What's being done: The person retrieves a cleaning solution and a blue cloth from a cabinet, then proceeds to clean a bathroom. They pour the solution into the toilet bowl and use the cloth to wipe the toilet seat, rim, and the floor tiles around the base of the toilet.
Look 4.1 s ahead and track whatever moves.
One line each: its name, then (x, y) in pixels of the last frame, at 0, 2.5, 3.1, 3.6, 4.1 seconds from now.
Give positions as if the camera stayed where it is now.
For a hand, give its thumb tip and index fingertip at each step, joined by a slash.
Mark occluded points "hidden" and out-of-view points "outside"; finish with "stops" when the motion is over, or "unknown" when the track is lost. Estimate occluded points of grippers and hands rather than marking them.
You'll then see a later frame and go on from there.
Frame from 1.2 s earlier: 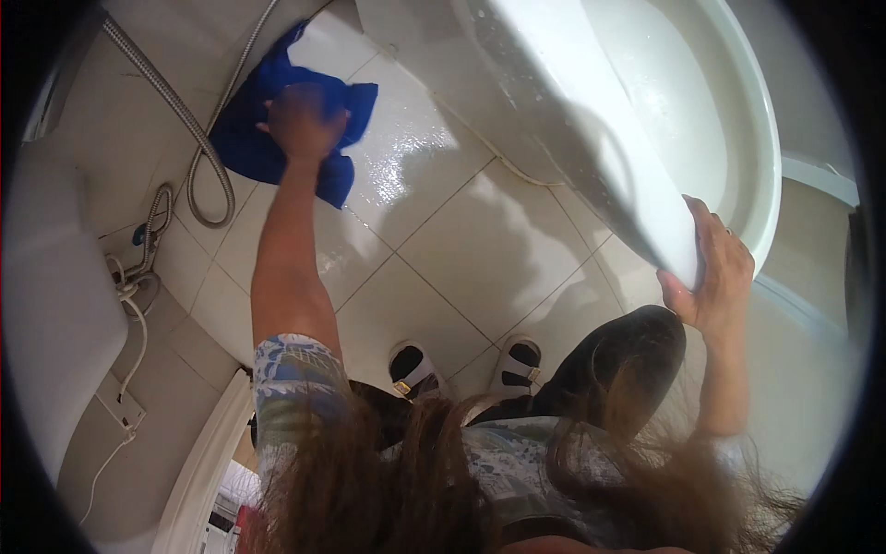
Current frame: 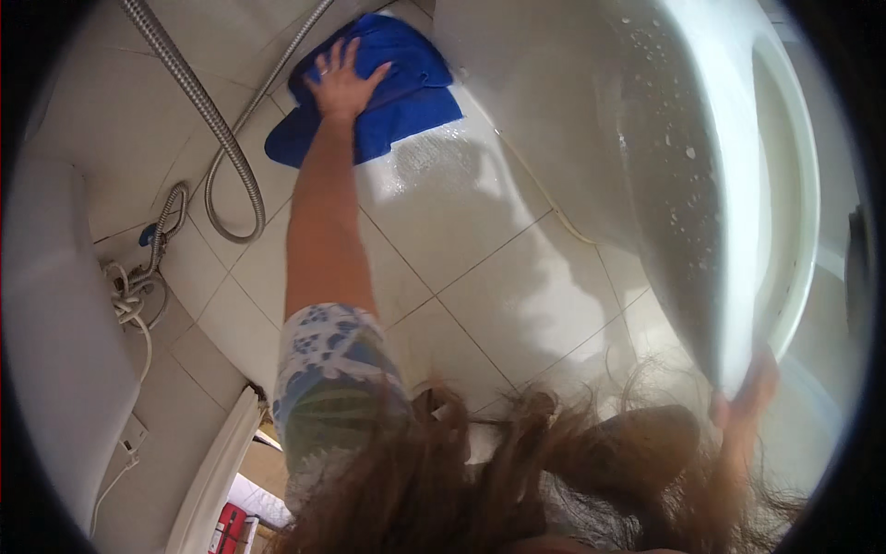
blue cloth: (371, 91) (181, 258) (277, 361) (215, 263) (425, 270)
left hand: (384, 65)/(355, 36) (199, 256)/(176, 251) (311, 372)/(275, 364) (277, 276)/(255, 247) (427, 258)/(435, 240)

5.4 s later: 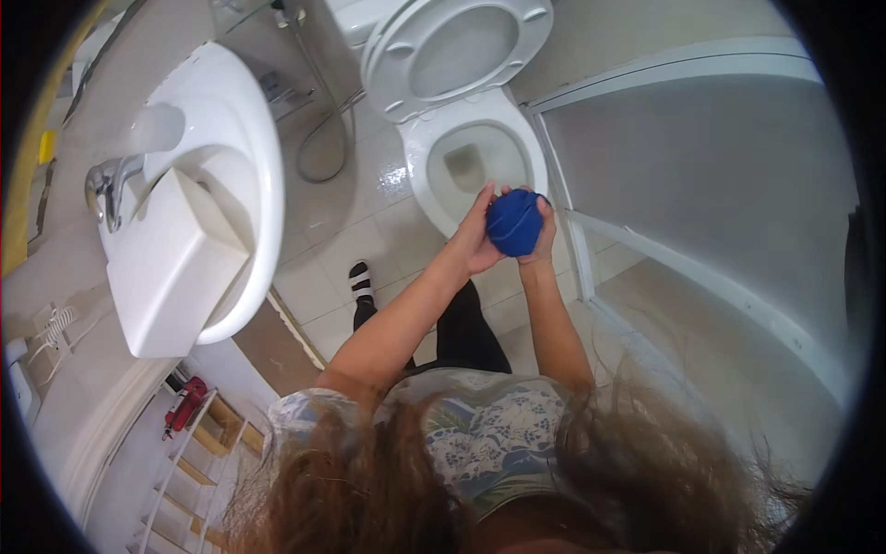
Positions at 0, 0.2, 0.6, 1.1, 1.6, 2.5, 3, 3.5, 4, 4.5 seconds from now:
blue cloth: (514, 222) (516, 231) (557, 227) (527, 207) (507, 195) (364, 190) (520, 165) (408, 103) (488, 71) (327, 185)
white toilet lid with seat: (460, 50) (460, 50) (460, 50) (460, 50) (460, 50) (492, 144) (491, 165) (499, 162) (498, 163) (508, 142)
left hand: (486, 184)/(518, 204) (492, 191)/(516, 210) (572, 217)/(577, 203) (535, 238)/(536, 235) (537, 227)/(543, 215) (342, 189)/(340, 180) (526, 196)/(535, 172) (415, 111)/(415, 100) (481, 80)/(483, 70) (329, 176)/(323, 170)
right hand: (539, 199)/(520, 186) (522, 218)/(523, 207) (540, 176)/(533, 185) (487, 201)/(489, 202) (487, 178)/(488, 182) (591, 170)/(591, 156) (558, 240)/(581, 225) (559, 234)/(584, 226) (559, 236)/(586, 226) (577, 206)/(590, 189)

